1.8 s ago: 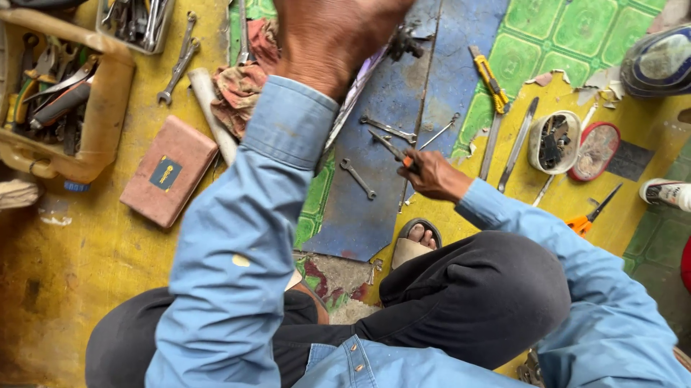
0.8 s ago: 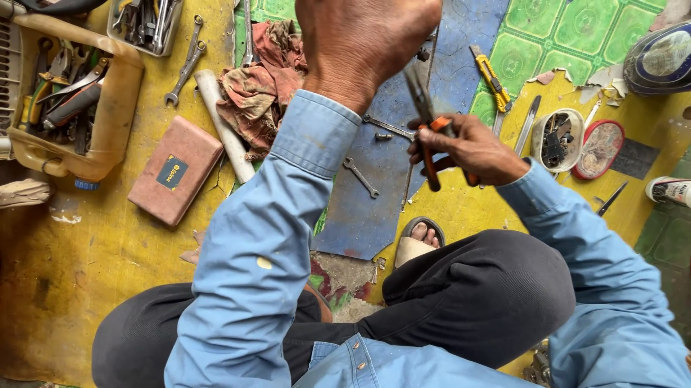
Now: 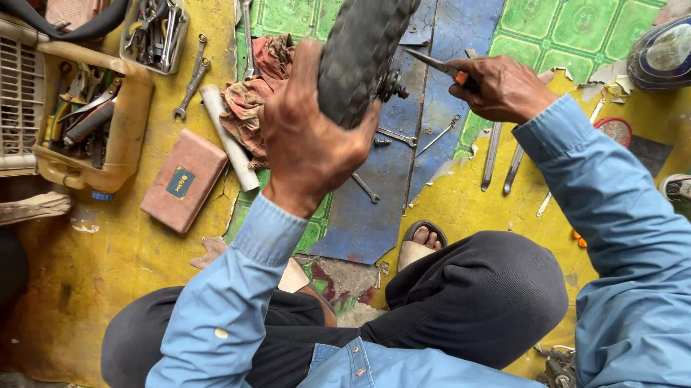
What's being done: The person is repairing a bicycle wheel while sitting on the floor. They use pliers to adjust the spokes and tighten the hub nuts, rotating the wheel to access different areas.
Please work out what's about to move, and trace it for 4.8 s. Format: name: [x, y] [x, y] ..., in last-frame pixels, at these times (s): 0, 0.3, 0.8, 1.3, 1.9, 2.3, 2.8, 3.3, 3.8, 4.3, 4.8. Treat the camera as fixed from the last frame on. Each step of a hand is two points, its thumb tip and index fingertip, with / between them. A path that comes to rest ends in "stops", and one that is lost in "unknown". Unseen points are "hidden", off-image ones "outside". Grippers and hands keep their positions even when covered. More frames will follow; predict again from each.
bicycle wheel with black tire and purple rim: [362, 59] [362, 67] [357, 66] [349, 62] [342, 56] [359, 48] [387, 34] [386, 33] [397, 34] [374, 45] [372, 39]
orange-handled needle-nose pliers: [453, 73] [445, 81] [445, 84] [431, 111] [466, 93] [450, 69] [455, 68] [458, 64] [450, 76] [486, 96] [465, 55]
left hand: [373, 89]/[334, 52] [369, 126]/[333, 88] [364, 131]/[327, 91] [360, 110]/[310, 64] [364, 58]/outside [379, 28]/[348, 10] [417, 24]/outside [417, 24]/outside [424, 30]/[384, 1] [403, 26]/[362, 5] [398, 26]/outside
right hand: [453, 89]/[451, 69] [449, 92]/[443, 81] [445, 97]/[439, 81] [439, 123]/[432, 116] [462, 109]/[466, 80] [464, 81]/[463, 49] [464, 73]/[461, 43] [467, 73]/[465, 46] [452, 72]/[443, 61] [476, 112]/[478, 103] [479, 66]/[480, 39]

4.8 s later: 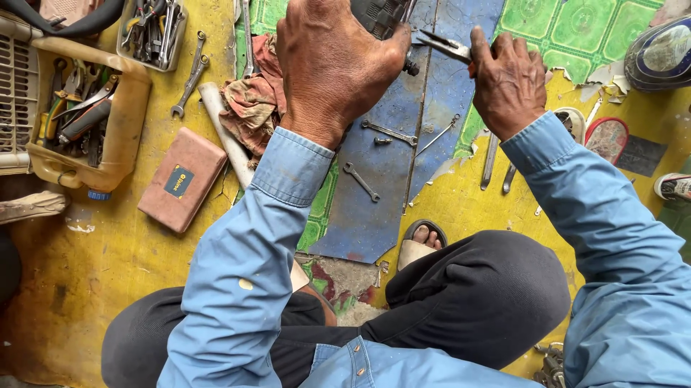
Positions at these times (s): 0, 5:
orange-handled needle-nose pliers: [464, 54] [474, 177]
right hand: [477, 66]/[479, 39] [414, 79]/[433, 25]

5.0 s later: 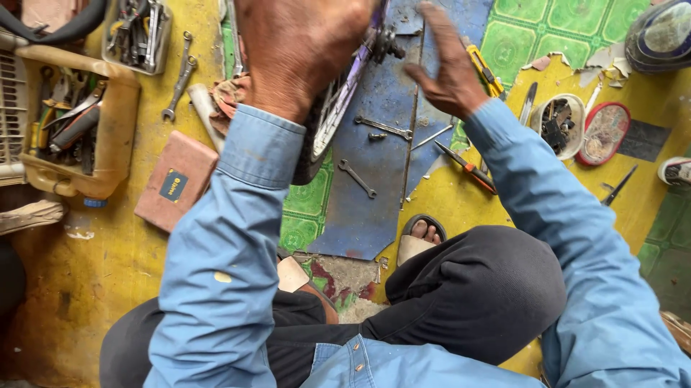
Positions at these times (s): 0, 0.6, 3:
right hand: [408, 70]/[426, 14] [403, 48]/[401, 55] [450, 16]/[457, 3]

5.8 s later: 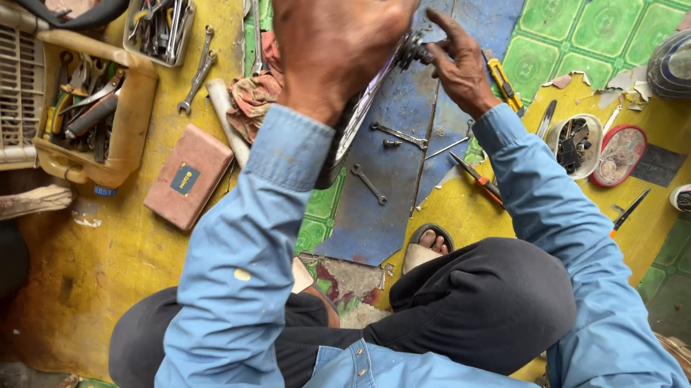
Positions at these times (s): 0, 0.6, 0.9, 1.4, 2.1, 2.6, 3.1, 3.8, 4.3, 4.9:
bicycle wheel with black tire and purple rim: hidden [348, 71] [350, 72] [351, 72] [360, 73] [363, 74] [366, 71] [365, 70] [366, 70] hidden
right hand: [429, 48]/[430, 14] [374, 137]/[372, 137] [375, 152]/[368, 152] unknown

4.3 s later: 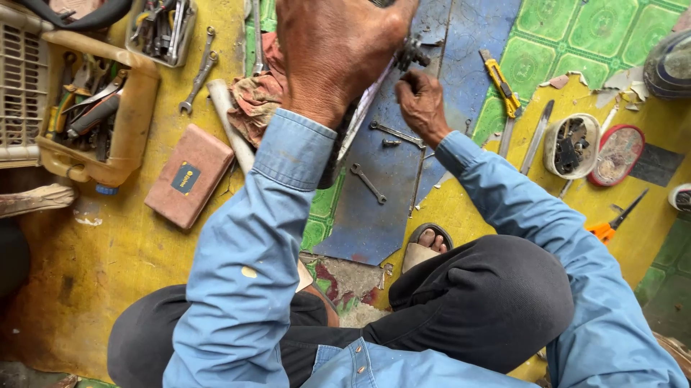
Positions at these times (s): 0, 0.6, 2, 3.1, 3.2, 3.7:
bicycle wheel with black tire and purple rim: [365, 70] hidden [390, 56] stops
right hand: [403, 79]/[401, 90] [394, 85]/[390, 84] [406, 93]/[414, 98] [401, 80]/[399, 76] stops

